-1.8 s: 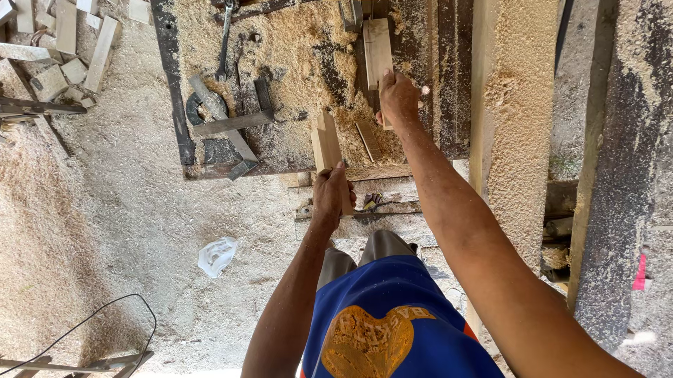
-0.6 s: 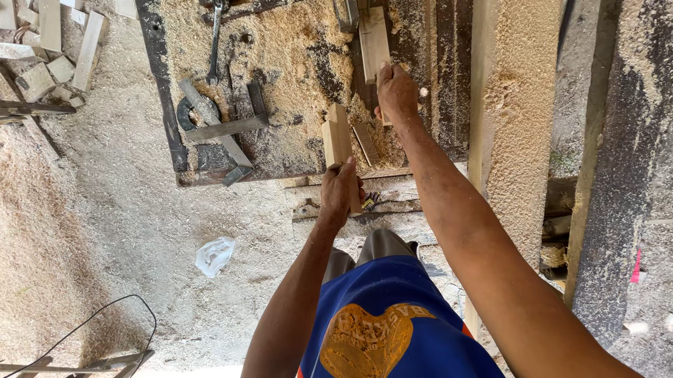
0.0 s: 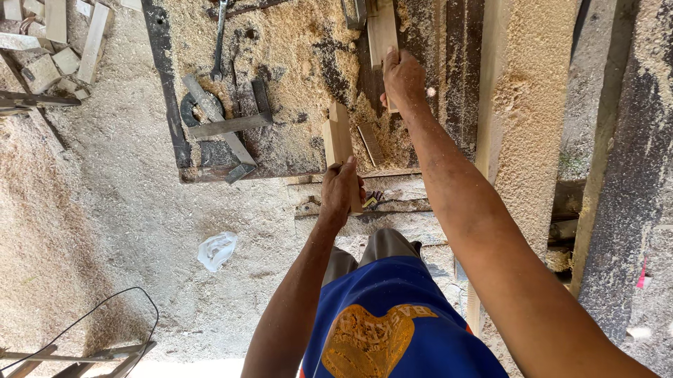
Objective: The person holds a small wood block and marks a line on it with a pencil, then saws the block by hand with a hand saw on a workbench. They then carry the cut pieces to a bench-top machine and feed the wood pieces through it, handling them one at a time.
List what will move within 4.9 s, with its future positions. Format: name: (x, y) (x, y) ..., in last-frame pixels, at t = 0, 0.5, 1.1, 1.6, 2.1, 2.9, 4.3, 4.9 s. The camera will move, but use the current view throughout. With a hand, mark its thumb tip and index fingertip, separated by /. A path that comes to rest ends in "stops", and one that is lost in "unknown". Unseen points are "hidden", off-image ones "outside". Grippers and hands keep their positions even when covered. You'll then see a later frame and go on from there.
notched wood block with pointed end: (342, 153) (345, 155) (345, 163) (341, 163) (336, 162) (355, 155) (387, 118) (383, 120)
stepped pale wood block: (385, 46) (384, 42) (418, 71) (416, 64) (428, 82) (421, 54) (413, 54) (403, 55)
left hand: (352, 156)/(356, 167) (355, 158)/(360, 172) (356, 168)/(362, 183) (351, 168)/(356, 182) (348, 168)/(352, 181) (365, 163)/(368, 175) (395, 121)/(400, 133) (391, 121)/(395, 135)
right hand: (385, 37)/(384, 55) (384, 31)/(384, 48) (419, 101)/(424, 54) (416, 95)/(422, 42) (431, 77)/(447, 59) (416, 55)/(401, 12) (394, 51)/(404, 15) (379, 56)/(400, 15)

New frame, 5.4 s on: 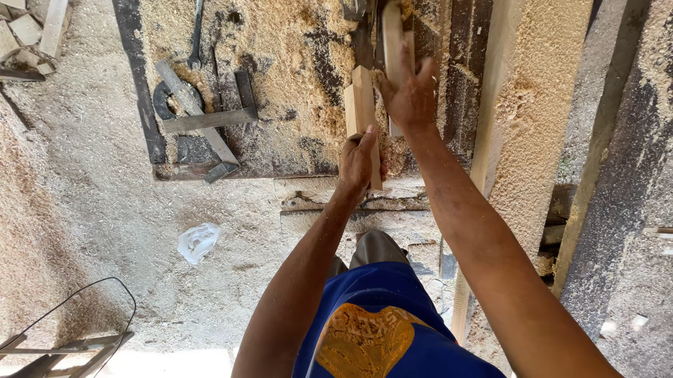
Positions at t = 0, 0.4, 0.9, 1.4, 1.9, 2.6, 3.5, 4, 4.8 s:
notched wood block with pointed end: (364, 125) (354, 129) (337, 130) (360, 132) (367, 133) (368, 131) (376, 119) (366, 121) (364, 124)
stepped pale wood block: (399, 63) (405, 105) (424, 98) (409, 84) (413, 58) (419, 53) (404, 54) (397, 54) (393, 50)
left hand: (370, 128)/(378, 141) (360, 133)/(369, 146) (346, 135)/(355, 147) (368, 139)/(378, 153) (372, 137)/(381, 148) (374, 135)/(381, 146) (382, 122)/(385, 134) (372, 125)/(376, 137) (369, 129)/(375, 143)
right hand: (371, 66)/(407, 24) (419, 125)/(394, 96) (439, 85)/(437, 106) (397, 85)/(416, 52) (396, 57)/(408, 22) (403, 53)/(410, 21) (385, 60)/(407, 31) (376, 57)/(403, 25) (367, 50)/(401, 16)

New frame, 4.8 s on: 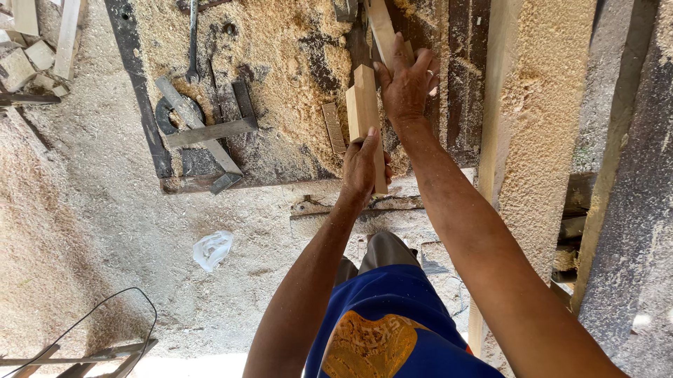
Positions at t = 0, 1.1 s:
notched wood block with pointed end: (366, 125) (356, 134)
right hand: (364, 49)/(397, 12) (366, 52)/outside

